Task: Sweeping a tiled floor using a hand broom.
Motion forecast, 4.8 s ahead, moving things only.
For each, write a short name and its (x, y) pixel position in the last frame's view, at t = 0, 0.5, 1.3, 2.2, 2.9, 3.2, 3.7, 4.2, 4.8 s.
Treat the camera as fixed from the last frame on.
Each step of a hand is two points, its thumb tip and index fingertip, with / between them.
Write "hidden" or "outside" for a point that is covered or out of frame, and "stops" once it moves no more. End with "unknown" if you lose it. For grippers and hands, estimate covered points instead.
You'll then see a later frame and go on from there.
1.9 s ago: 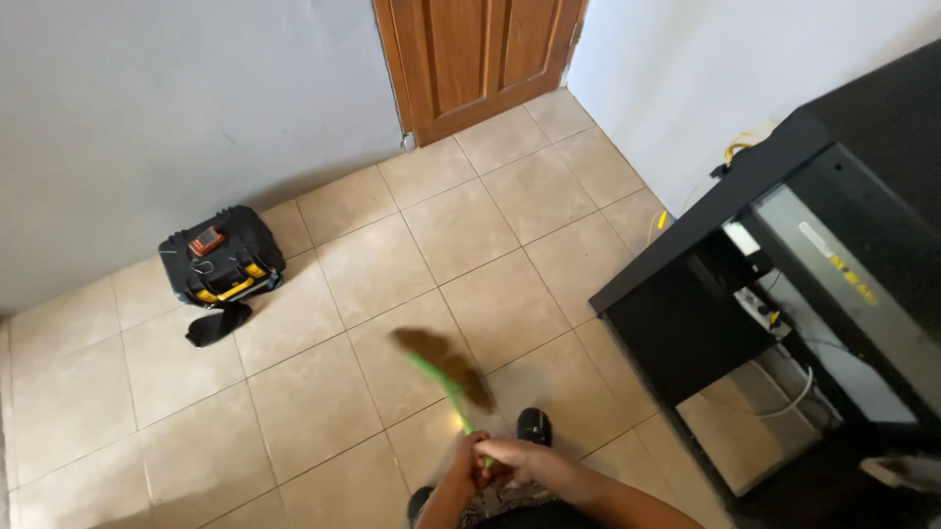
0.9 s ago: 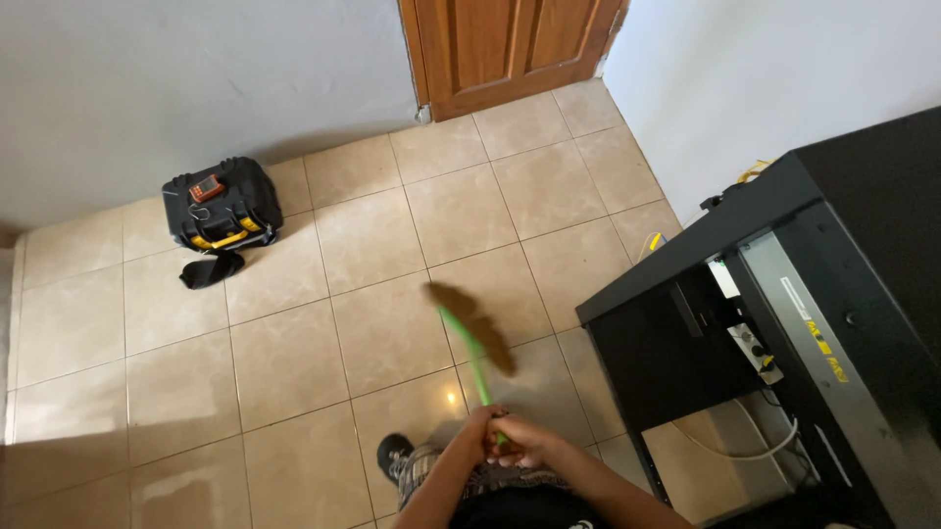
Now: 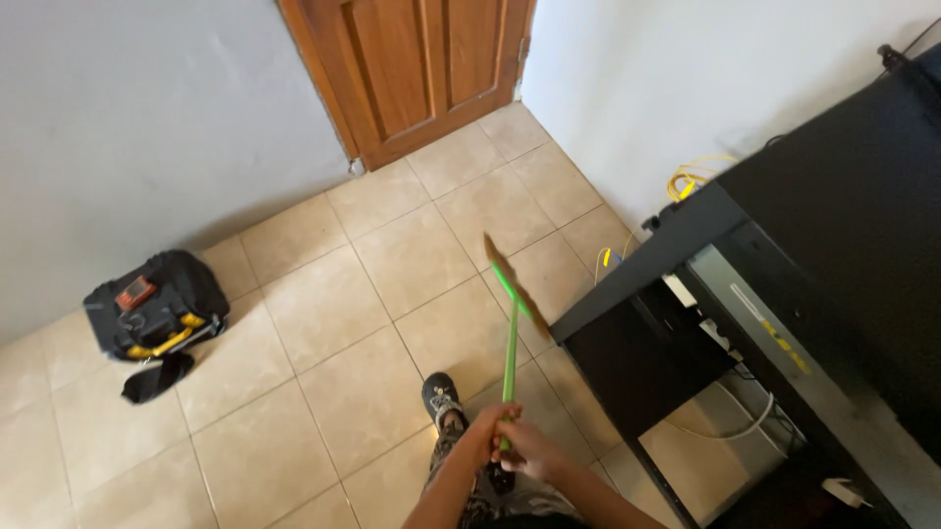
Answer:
green-handled broom with brown bristles: (516, 301) (381, 304) (579, 168) (405, 224) (481, 214) (361, 286) (344, 195) (500, 87) (534, 124)
left hand: (515, 402)/(512, 415) (469, 364)/(480, 374) (430, 310)/(447, 315) (469, 269)/(479, 273) (399, 312)/(413, 310) (389, 333)/(397, 332) (397, 239)/(414, 239) (414, 201)/(429, 204) (432, 191)/(443, 197)
right hand: (495, 424)/(498, 435) (464, 377)/(466, 386) (560, 211)/(566, 217) (522, 248)/(520, 251) (467, 287)/(467, 290) (419, 355)/(425, 368) (448, 209)/(448, 211) (518, 124)/(528, 123) (538, 191)/(542, 194)

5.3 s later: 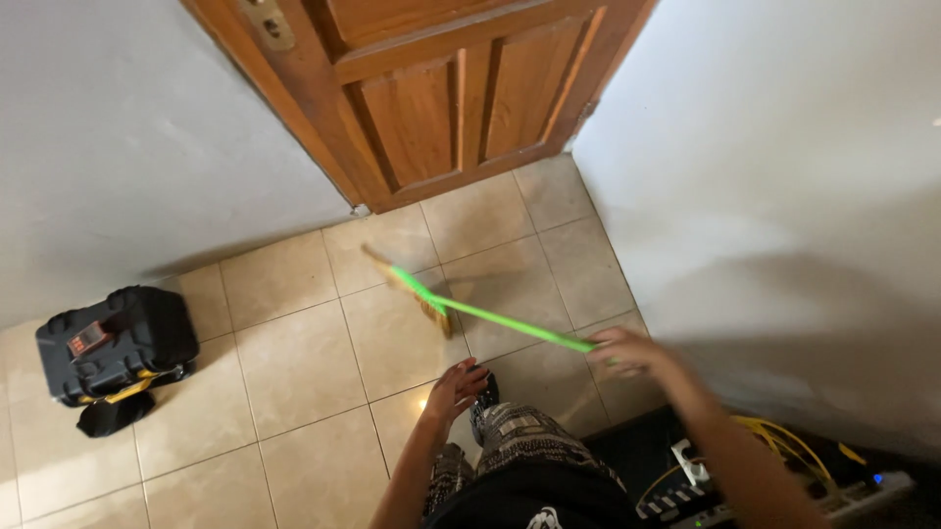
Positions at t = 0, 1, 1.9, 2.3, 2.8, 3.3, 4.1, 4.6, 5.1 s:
green-handled broom with brown bristles: (440, 301) (399, 330) (558, 189) (441, 263) (378, 260) (488, 224) (233, 284) (253, 284) (150, 244)
left hand: (459, 364)/(474, 358) (422, 390)/(437, 381) (415, 354)/(428, 347) (419, 362)/(432, 354) (430, 328)/(444, 320) (403, 345)/(418, 338) (333, 328)/(349, 319) (288, 339)/(306, 328) (259, 313)/(279, 302)
right hand: (590, 361)/(581, 348) (490, 395)/(492, 389) (577, 242)/(581, 247) (493, 350)/(501, 350) (537, 273)/(532, 272) (502, 297)/(503, 291) (393, 254)/(391, 251) (346, 328)/(352, 314) (305, 234)/(305, 230)

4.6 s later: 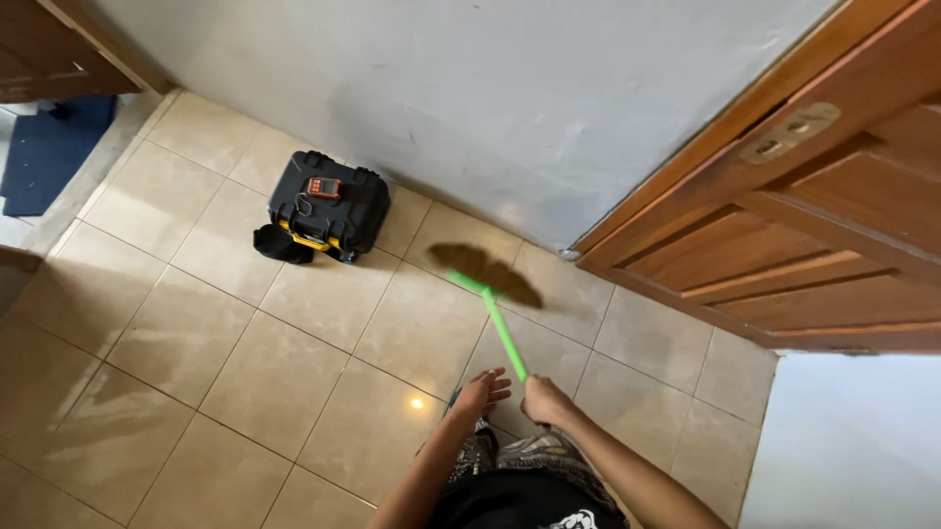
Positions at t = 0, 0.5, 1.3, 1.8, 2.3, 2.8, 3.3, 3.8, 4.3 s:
green-handled broom with brown bristles: (487, 294) (466, 222) (409, 253) (457, 294) (403, 286) (484, 290) (407, 283) (455, 289) (396, 271)
left hand: (492, 372)/(504, 368) (489, 334)/(503, 332) (543, 291)/(554, 292) (523, 302)/(537, 310) (535, 280)/(540, 282) (533, 317)/(539, 322) (554, 283)/(560, 289) (516, 301)/(522, 307) (516, 296)/(524, 306)
right hand: (532, 395)/(541, 385) (592, 321)/(585, 310) (588, 289)/(577, 286) (544, 319)/(545, 325) (560, 302)/(566, 302) (535, 341)/(528, 333) (567, 306)/(581, 304) (524, 330)/(527, 326) (526, 330)/(541, 326)

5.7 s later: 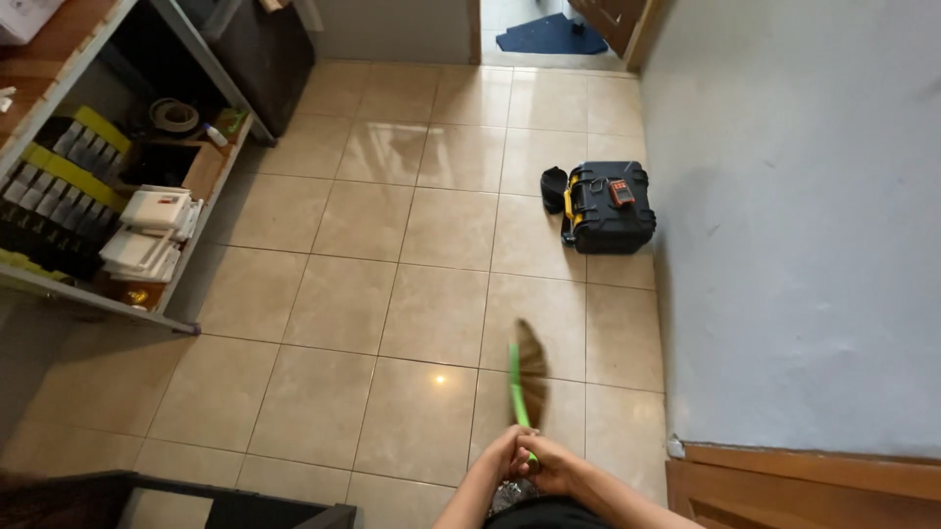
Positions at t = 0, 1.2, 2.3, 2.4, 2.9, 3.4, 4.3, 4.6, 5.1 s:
green-handled broom with brown bristles: (518, 389) (585, 313) (401, 452) (413, 413) (432, 295) (355, 474) (330, 398) (374, 427) (411, 265)
left hand: (534, 430)/(538, 434) (528, 350)/(538, 349) (465, 411)/(487, 400) (465, 414)/(483, 401) (463, 429)/(479, 417) (459, 409)/(470, 413) (456, 392)/(465, 400) (478, 394)/(481, 395) (492, 322)/(494, 334)
right hand: (517, 442)/(515, 439) (583, 341)/(588, 344) (493, 379)/(484, 386) (503, 344)/(488, 348) (501, 367)/(495, 367) (464, 422)/(472, 420) (461, 419)/(472, 413) (475, 409)/(486, 399) (489, 350)/(486, 338)

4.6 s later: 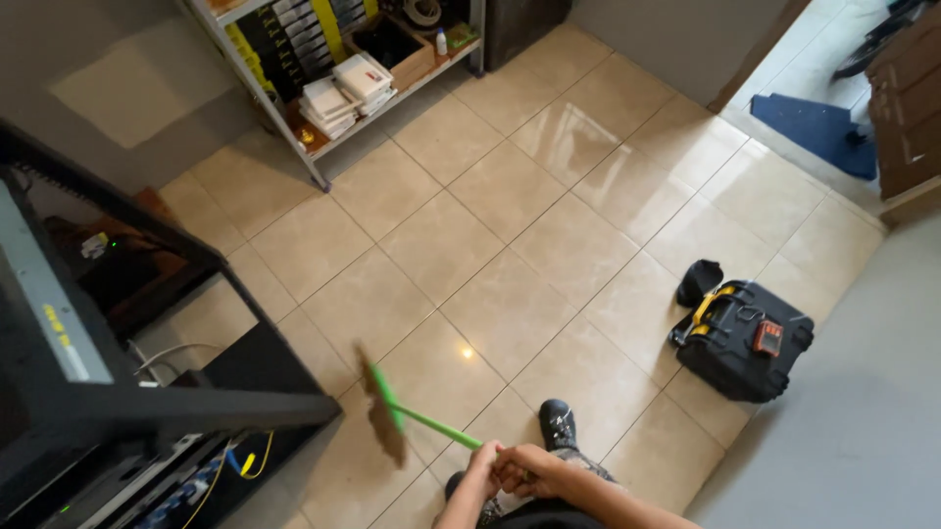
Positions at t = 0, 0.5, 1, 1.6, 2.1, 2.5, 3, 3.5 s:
green-handled broom with brown bristles: (396, 407) (518, 287) (451, 382) (604, 271) (535, 325) (596, 309) (565, 252) (407, 337)
left hand: (500, 442)/(501, 445) (556, 389)/(552, 402) (551, 389)/(562, 406) (553, 366)/(564, 370) (560, 357)/(584, 371) (553, 360)/(574, 375) (537, 351)/(572, 361) (480, 341)/(506, 346)
right hand: (494, 463)/(509, 463) (542, 419)/(543, 402) (577, 394)/(578, 400) (631, 364)/(629, 357) (664, 370)/(642, 363) (676, 316)/(684, 315) (553, 374)/(552, 379) (510, 333)/(523, 337)

